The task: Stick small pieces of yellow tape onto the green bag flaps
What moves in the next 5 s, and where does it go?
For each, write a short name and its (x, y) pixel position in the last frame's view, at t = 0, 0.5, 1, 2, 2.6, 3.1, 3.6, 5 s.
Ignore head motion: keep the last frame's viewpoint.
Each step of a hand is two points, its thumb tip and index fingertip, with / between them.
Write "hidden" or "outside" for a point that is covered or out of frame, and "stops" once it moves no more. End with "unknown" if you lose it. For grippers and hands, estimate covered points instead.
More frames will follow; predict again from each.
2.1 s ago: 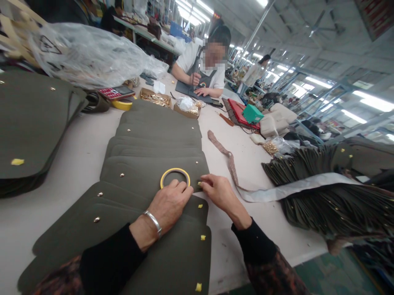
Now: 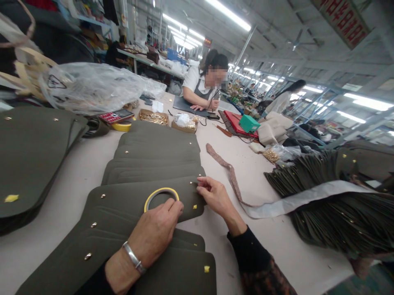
yellow tape roll: (162, 204) (160, 203) (165, 204) (177, 206) (172, 200) (171, 199) (171, 200) (183, 200)
bunch of overlapping green bag flaps: (126, 242) (143, 199) (145, 209) (127, 255) stops
right hand: (199, 188)/(196, 180) (195, 202)/(200, 184) (205, 228)/(202, 209) (205, 217)/(200, 221) (204, 203)/(203, 207) (203, 205)/(200, 204) (201, 208)/(200, 213) (204, 212)/(201, 215)

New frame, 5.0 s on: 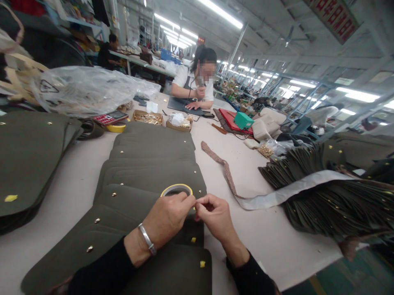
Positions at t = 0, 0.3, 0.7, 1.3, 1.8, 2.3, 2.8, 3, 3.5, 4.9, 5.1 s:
yellow tape roll: (177, 195) (172, 192) (165, 198) (161, 206) (160, 212) (161, 220) (160, 220) (160, 219) (160, 216) (166, 193) (168, 192)
bunch of overlapping green bag flaps: (126, 250) (126, 250) (126, 250) (126, 252) (126, 257) (126, 251) (124, 250) (124, 249) (125, 249) (131, 266) (131, 262)
small piece of yellow tape: (195, 206) (200, 193) (199, 199) hidden hidden hidden (195, 215) stops
left hand: (190, 204)/(190, 211) (184, 203)/(186, 206) (180, 213)/(181, 214) (164, 240)/(176, 225) (164, 263)/(179, 227) (160, 253)/(178, 224) (160, 251)/(177, 225) (160, 251)/(177, 224) (160, 248)/(175, 223) (177, 193)/(176, 195) (178, 193)/(176, 195)
right hand: (197, 205)/(195, 208) (202, 191)/(203, 195) (201, 192)/(199, 196) (201, 193)/(198, 193) (200, 190)/(198, 193) (199, 201)/(197, 202) (195, 222)/(195, 200) (194, 222)/(194, 201) (199, 204)/(199, 185) outside/(166, 238) outside/(163, 242)

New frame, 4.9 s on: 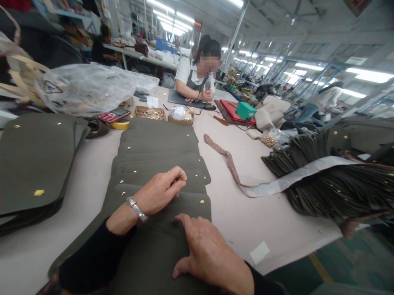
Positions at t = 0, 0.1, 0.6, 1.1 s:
bunch of overlapping green bag flaps: (148, 246) (148, 243) (152, 262) (154, 253)
right hand: (174, 284)/(177, 222) (173, 283)/(175, 225) (211, 284)/(218, 293) outside

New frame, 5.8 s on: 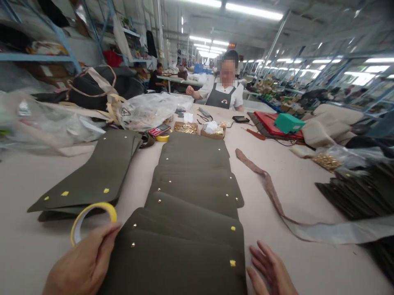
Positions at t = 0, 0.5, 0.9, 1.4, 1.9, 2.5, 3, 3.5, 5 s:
yellow tape roll: hidden hidden hidden (190, 194) (194, 192) (208, 195) (201, 200) (199, 193) (205, 190)
bunch of overlapping green bag flaps: hidden (185, 255) (194, 265) (189, 244) (187, 238) (180, 237) stops
small piece of yellow tape: hidden hidden hidden hidden hidden hidden (222, 207) (228, 197) hidden
right hand: (257, 267)/(260, 245) (247, 257)/(248, 238) (257, 261)/(247, 234) (237, 240)/(233, 213) (239, 229)/(234, 214) (228, 211)/(221, 206) (230, 212)/(223, 214) (229, 194)/(229, 199) (233, 211)/(230, 217)

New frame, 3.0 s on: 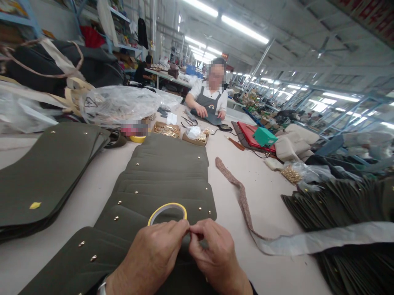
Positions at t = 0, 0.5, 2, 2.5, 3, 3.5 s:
yellow tape roll: (167, 219) (170, 207) (174, 206) (180, 214) (179, 214) (171, 206)
small piece of yellow tape: (189, 229) (200, 211) hidden hidden (201, 228) (201, 228)
small piece of yellow tape: hidden hidden hidden (193, 223) (210, 223) (211, 230)
left hand: (180, 233)/(187, 237) (177, 223)/(183, 227) (181, 220)/(191, 217) (189, 229)/(197, 216) (189, 228)/(191, 231) (182, 220)/(187, 221)
right hand: (197, 234)/(189, 237) (202, 209)/(202, 213) (203, 228)/(199, 235) (201, 229)/(194, 232) (208, 222)/(209, 226) (215, 231)/(213, 237)

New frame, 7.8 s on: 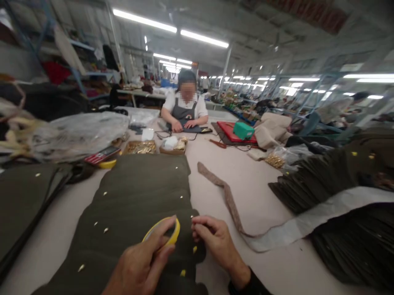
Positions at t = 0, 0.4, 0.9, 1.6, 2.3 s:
yellow tape roll: (161, 234) (144, 245) (138, 271) (149, 238) (147, 238)
small piece of yellow tape: hidden hidden (161, 274) (191, 224) (188, 222)
left hand: (168, 256)/(175, 226) (159, 262)/(168, 232) (151, 282)/(163, 281) (158, 257)/(166, 258) (154, 256)/(164, 258)
right hand: (193, 230)/(189, 227) (172, 257)/(163, 254) (172, 276)/(163, 288) (191, 223)/(195, 228) (193, 223)/(190, 226)

